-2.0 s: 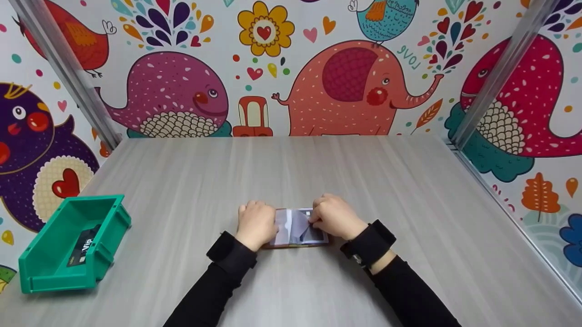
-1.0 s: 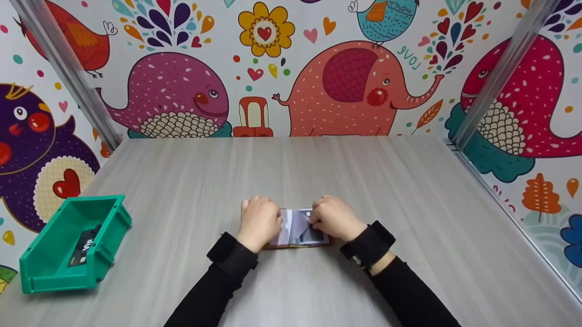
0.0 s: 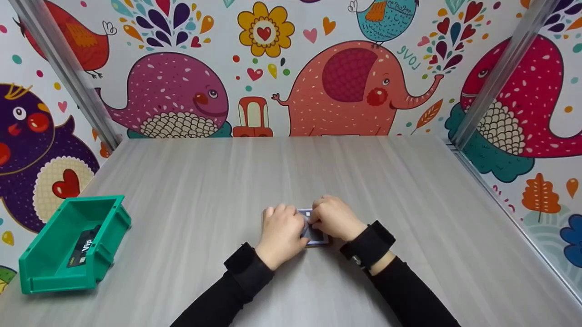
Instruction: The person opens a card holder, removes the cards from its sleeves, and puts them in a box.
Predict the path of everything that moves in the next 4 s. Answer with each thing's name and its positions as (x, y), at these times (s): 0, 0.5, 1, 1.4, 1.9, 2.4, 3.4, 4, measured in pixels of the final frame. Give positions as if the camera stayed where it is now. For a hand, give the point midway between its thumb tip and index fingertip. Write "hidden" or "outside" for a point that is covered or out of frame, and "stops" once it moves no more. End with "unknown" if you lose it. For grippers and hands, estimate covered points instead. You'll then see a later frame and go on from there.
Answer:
left hand: (302, 239) (295, 236) (295, 236) (293, 236) (286, 232) (276, 230) (268, 233) (267, 234)

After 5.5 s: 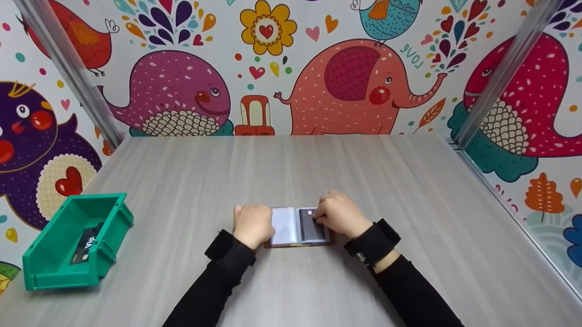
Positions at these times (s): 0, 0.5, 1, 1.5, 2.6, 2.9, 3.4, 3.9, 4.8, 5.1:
left hand: (267, 231) (267, 231) (267, 231) (267, 231) (286, 228) (289, 229) (292, 231) stops

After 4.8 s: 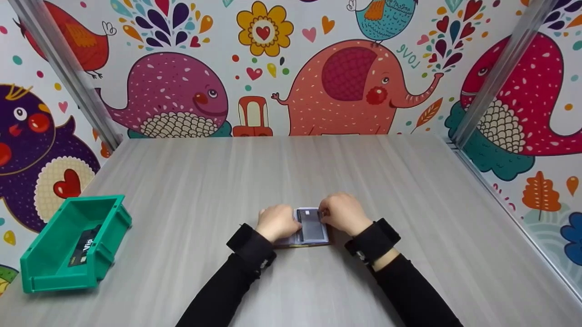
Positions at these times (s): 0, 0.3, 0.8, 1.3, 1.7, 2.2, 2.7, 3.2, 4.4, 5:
black chip card: (310, 224) (310, 224) (310, 224) (310, 224) (309, 224) (307, 225) (299, 225) (295, 224) (285, 224) (277, 215)
left hand: (293, 230) (294, 229) (294, 230) (294, 229) (293, 229) (292, 229) (283, 228) (279, 228) (271, 229) (260, 222)

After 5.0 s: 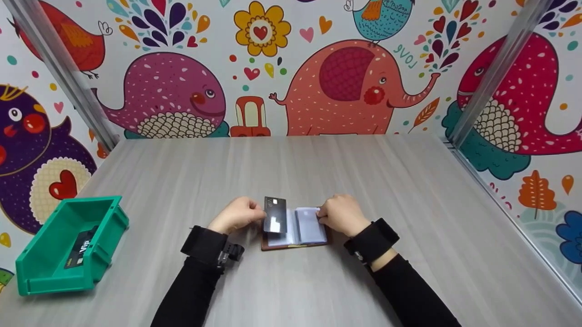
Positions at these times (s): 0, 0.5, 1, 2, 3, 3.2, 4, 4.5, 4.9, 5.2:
black chip card: (275, 215) (246, 205) (217, 201) (138, 192) (59, 211) (78, 245) stops
left hand: (258, 222) (228, 213) (203, 211) (125, 207) (42, 231) unknown

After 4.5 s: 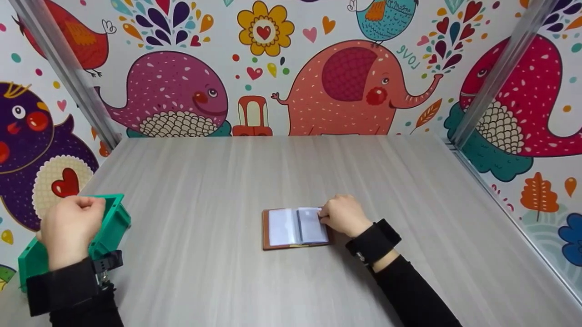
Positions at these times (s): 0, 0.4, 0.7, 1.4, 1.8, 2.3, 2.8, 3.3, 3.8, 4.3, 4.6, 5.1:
left hand: (96, 206) (115, 202) (134, 198) (184, 199) (215, 202) (243, 207) (261, 220) (269, 234) stops

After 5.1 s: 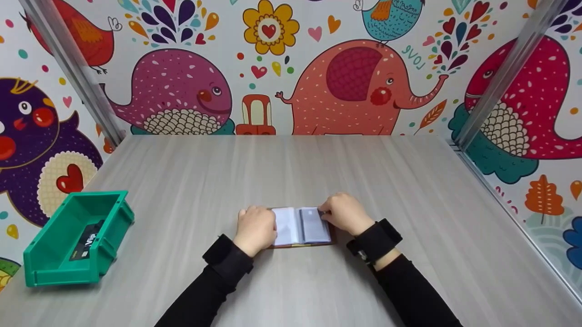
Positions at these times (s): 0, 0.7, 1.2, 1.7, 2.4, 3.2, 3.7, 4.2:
brown card holder with clear sleeves: (298, 227) (298, 227) (298, 226) (298, 226) (299, 227) (304, 227) (317, 236) (318, 235)
left hand: (272, 236) (272, 236) (272, 236) (272, 236) (272, 234) (303, 224) (309, 233) (307, 233)
right hand: (322, 219) (324, 223) (317, 224) (315, 227) (314, 227) (315, 229) (317, 229) (320, 231)

